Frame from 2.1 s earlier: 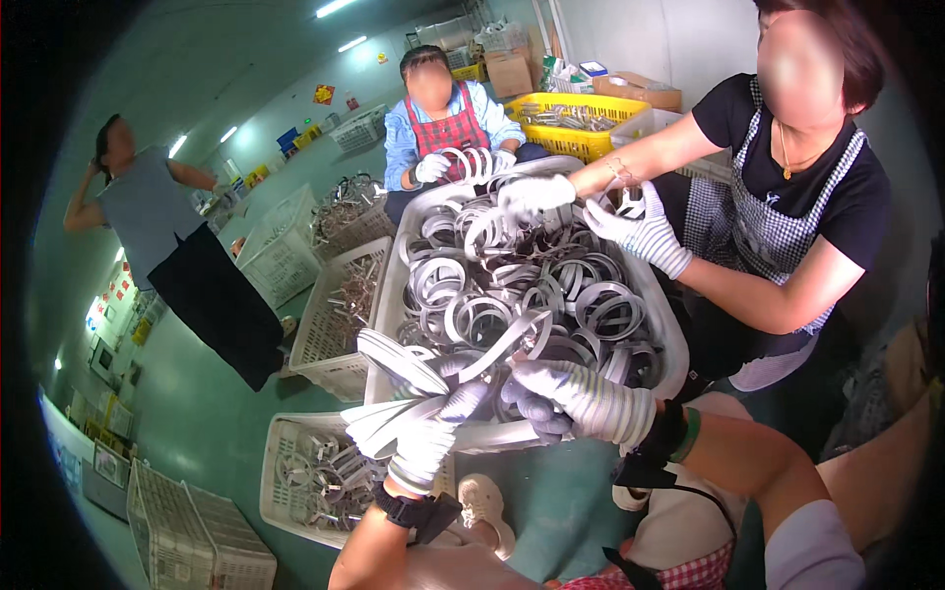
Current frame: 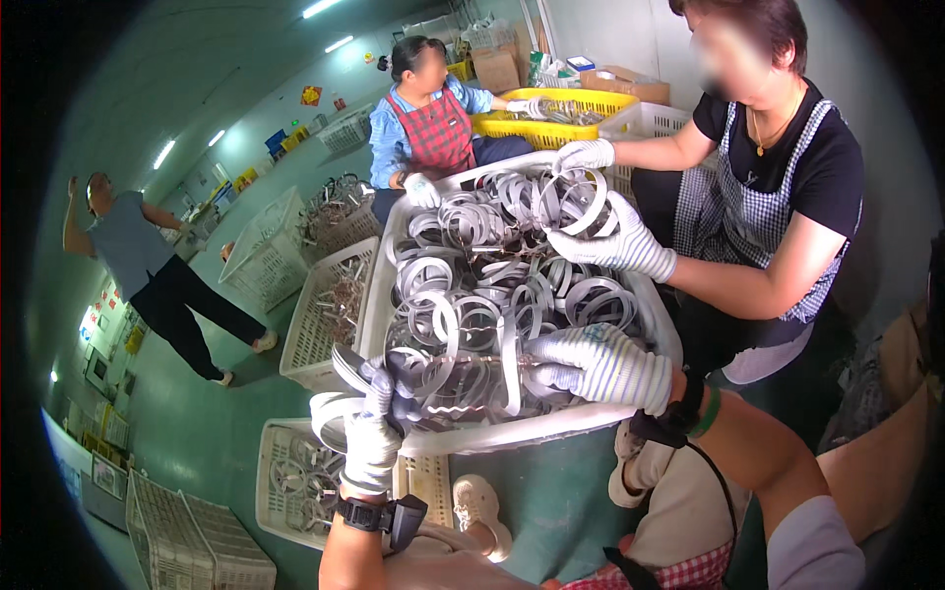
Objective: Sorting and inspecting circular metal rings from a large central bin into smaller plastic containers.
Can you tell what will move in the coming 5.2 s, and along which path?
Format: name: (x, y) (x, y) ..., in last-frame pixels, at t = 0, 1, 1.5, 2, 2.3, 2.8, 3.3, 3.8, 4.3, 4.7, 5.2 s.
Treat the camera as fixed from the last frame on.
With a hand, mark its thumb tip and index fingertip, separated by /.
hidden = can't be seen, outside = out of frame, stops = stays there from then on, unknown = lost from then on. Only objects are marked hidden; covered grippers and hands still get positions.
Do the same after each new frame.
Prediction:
stack of silver metal rings: (345, 401) (350, 395) (370, 402) (365, 399) (377, 402) (372, 402) (366, 409) (428, 429) (390, 439) (357, 422) (359, 431)
metal clip rack with rings: (472, 358) (480, 306) (471, 334) (468, 340) (477, 337) (478, 339) (478, 341) (559, 329) (598, 291) (537, 329) (490, 369)
left hand: (378, 370)/(396, 363) (412, 370)/(375, 325) (443, 392)/(430, 377) (431, 388)/(425, 378) (450, 393)/(445, 378) (443, 386)/(432, 358) (442, 390)/(432, 364) (511, 437)/(520, 425) (471, 407)/(479, 391) (392, 375)/(398, 370) (400, 387)/(407, 377)
right hand: (545, 379)/(533, 355) (532, 339)/(520, 354) (517, 365)/(506, 380) (519, 361)/(508, 394) (518, 360)/(507, 374) (519, 363)/(510, 395) (520, 363)/(510, 396) (509, 384)/(487, 356) (560, 321)/(539, 317) (540, 361)/(531, 339) (547, 384)/(536, 360)

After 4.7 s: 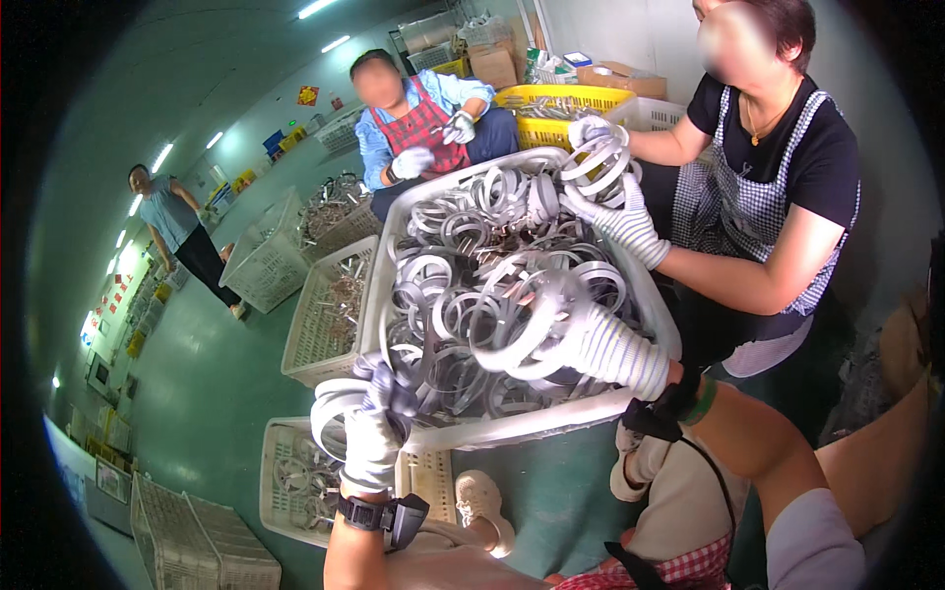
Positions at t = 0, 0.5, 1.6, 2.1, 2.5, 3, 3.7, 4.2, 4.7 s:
stack of silver metal rings: (349, 416) (350, 425) (347, 435) (348, 445) (425, 405) (271, 454) (324, 503) (292, 535) (253, 408)
metal clip rack with rings: (526, 322) (480, 362) (468, 340) (473, 334) (464, 282) (256, 383) (331, 452) (315, 485) hidden
left hand: (382, 369)/(388, 365) (389, 381)/(397, 371) (434, 403)/(425, 378) (410, 392)/(411, 390) (503, 406)/(504, 371) (288, 411)/(293, 408) (355, 481)/(358, 487) (318, 518)/(319, 516) (306, 403)/(303, 397)
right hand: (530, 354)/(520, 331) (538, 377)/(527, 352) (534, 359)/(531, 338) (530, 361)/(514, 347) (492, 342)/(470, 354) (506, 350)/(494, 348) (499, 360)/(496, 364) (470, 379)/(462, 382) (556, 262)/(541, 268)

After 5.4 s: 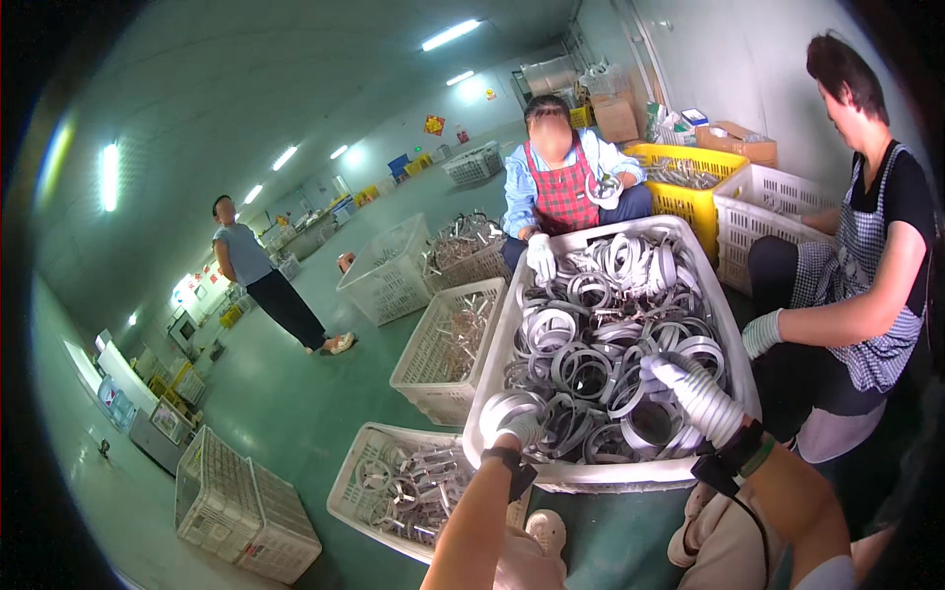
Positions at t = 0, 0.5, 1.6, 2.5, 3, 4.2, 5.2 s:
stack of silver metal rings: (511, 417) (482, 392) (486, 369) (467, 404) (474, 407) (533, 415) (524, 438)
metal clip rack with rings: hidden hidden hidden (614, 328) (623, 362) (604, 386) (626, 398)
left hand: (543, 429)/(539, 429) (512, 395)/(507, 389) (531, 335)/(533, 353) (510, 366)/(517, 379) (505, 360)/(513, 361) (605, 399)/(598, 411) (594, 432)/(606, 413)
right hand: (658, 362)/(647, 368) (652, 362)/(639, 360) (647, 368)/(635, 368) (643, 334)/(638, 335) (648, 352)/(646, 353) (626, 353)/(611, 353) (658, 354)/(650, 349)

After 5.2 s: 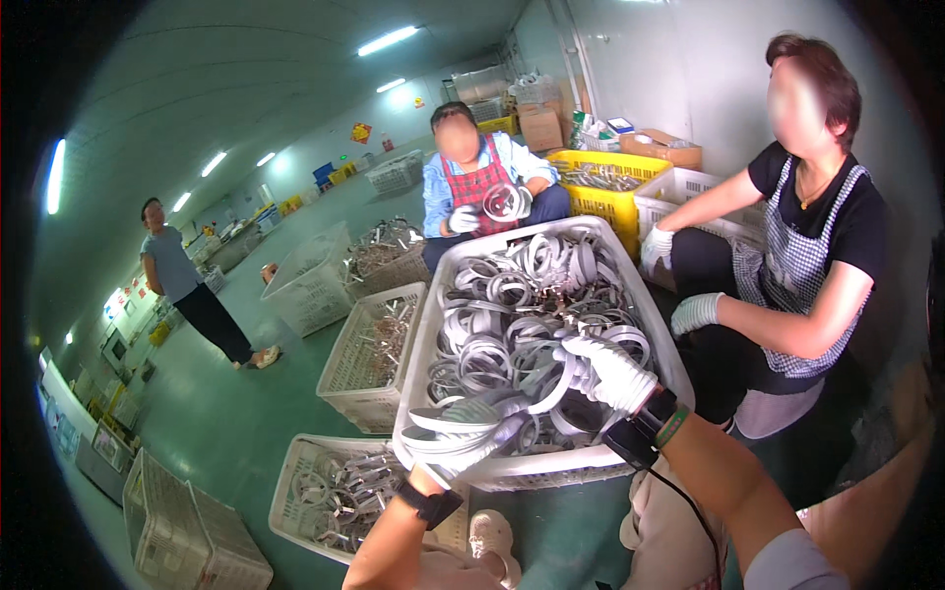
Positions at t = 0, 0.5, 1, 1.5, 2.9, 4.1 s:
stack of silver metal rings: (446, 434) (399, 405) (396, 403) (390, 405) (380, 396) (387, 412)
metal clip rack with rings: (543, 386) (498, 357) (498, 360) (509, 350) (483, 346) (491, 355)
left hand: (515, 421)/(525, 402) (446, 369)/(455, 374) (442, 370)/(453, 373) (442, 366)/(450, 368) (426, 355)/(435, 368) (450, 421)/(443, 395)
right hand: (571, 342)/(562, 338) (575, 355)/(569, 339) (578, 388)/(571, 371) (593, 383)/(580, 372) (577, 376)/(565, 359) (568, 367)/(557, 351)

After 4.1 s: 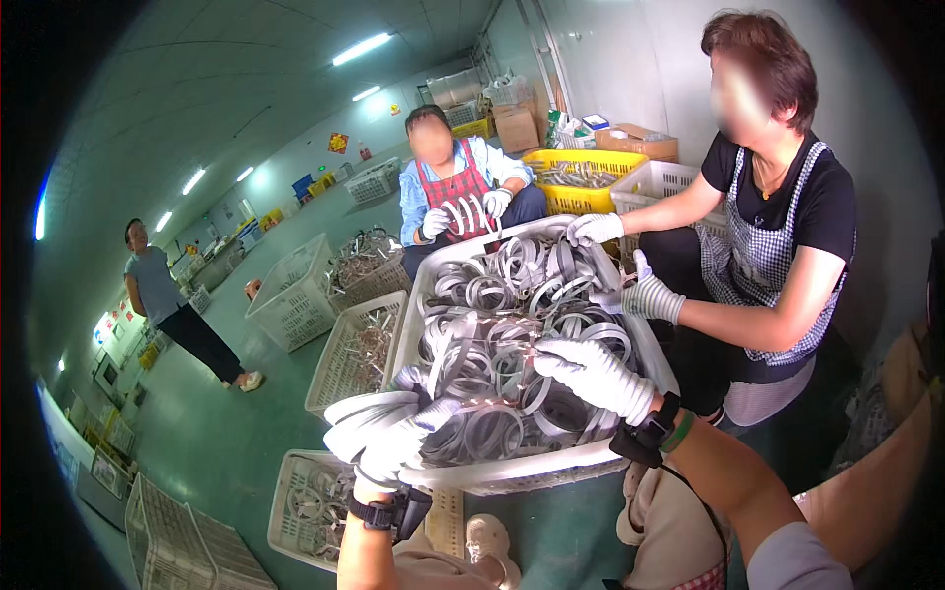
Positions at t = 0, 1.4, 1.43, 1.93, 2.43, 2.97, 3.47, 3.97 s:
stack of silver metal rings: (369, 423) (393, 429) (389, 433) (380, 421) (379, 443) (387, 440) (399, 447) (391, 439)
metal clip rack with rings: (467, 363) (468, 347) (463, 348) (467, 343) (472, 365) (478, 363) (489, 372) (486, 365)
left hand: (431, 430)/(422, 404) (476, 405)/(429, 348) (475, 408)/(436, 354) (447, 406)/(429, 372) (467, 411)/(441, 371) (471, 418)/(446, 359) (483, 410)/(461, 369) (469, 404)/(454, 375)
right hand: (542, 371)/(531, 355) (516, 370)/(500, 393) (514, 373)/(498, 396) (508, 377)/(492, 388) (511, 385)/(494, 411) (508, 384)/(501, 402) (502, 383)/(492, 386) (508, 389)/(494, 400)

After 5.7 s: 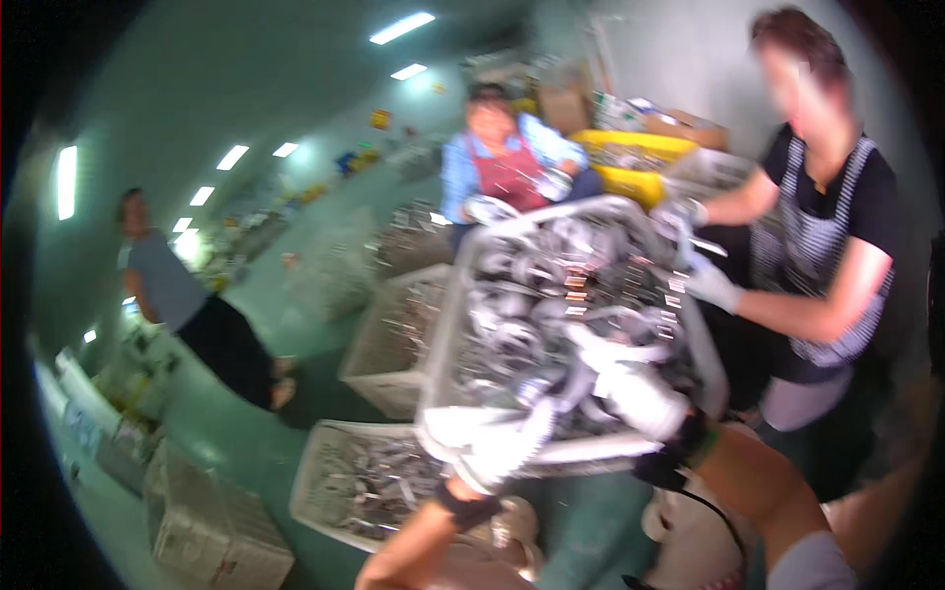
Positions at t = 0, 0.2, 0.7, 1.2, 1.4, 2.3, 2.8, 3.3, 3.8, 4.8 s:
stack of silver metal rings: (475, 428) (457, 430) (421, 424) (407, 419) (408, 421) (418, 434) (421, 436) (435, 452) (436, 445) (484, 436)
metal clip rack with rings: (591, 347) (586, 351) (543, 329) (532, 373) (533, 378) (544, 358) (541, 347) (538, 361) (532, 352) (581, 361)
left hand: (552, 406)/(557, 385) (541, 396)/(551, 369) (501, 394)/(513, 397) (445, 371)/(463, 360) (469, 384)/(479, 370) (500, 405)/(493, 390) (494, 393)/(478, 351) (512, 410)/(494, 384) (521, 419)/(476, 353) (554, 457)/(572, 452)
right hand: (595, 351)/(577, 348) (626, 327)/(612, 320) (580, 333)/(572, 325) (588, 381)/(582, 365) (588, 384)/(583, 368) (592, 376)/(586, 361) (576, 378)/(563, 391) (564, 384)/(555, 390) (572, 383)/(555, 404) (559, 412)/(540, 385)

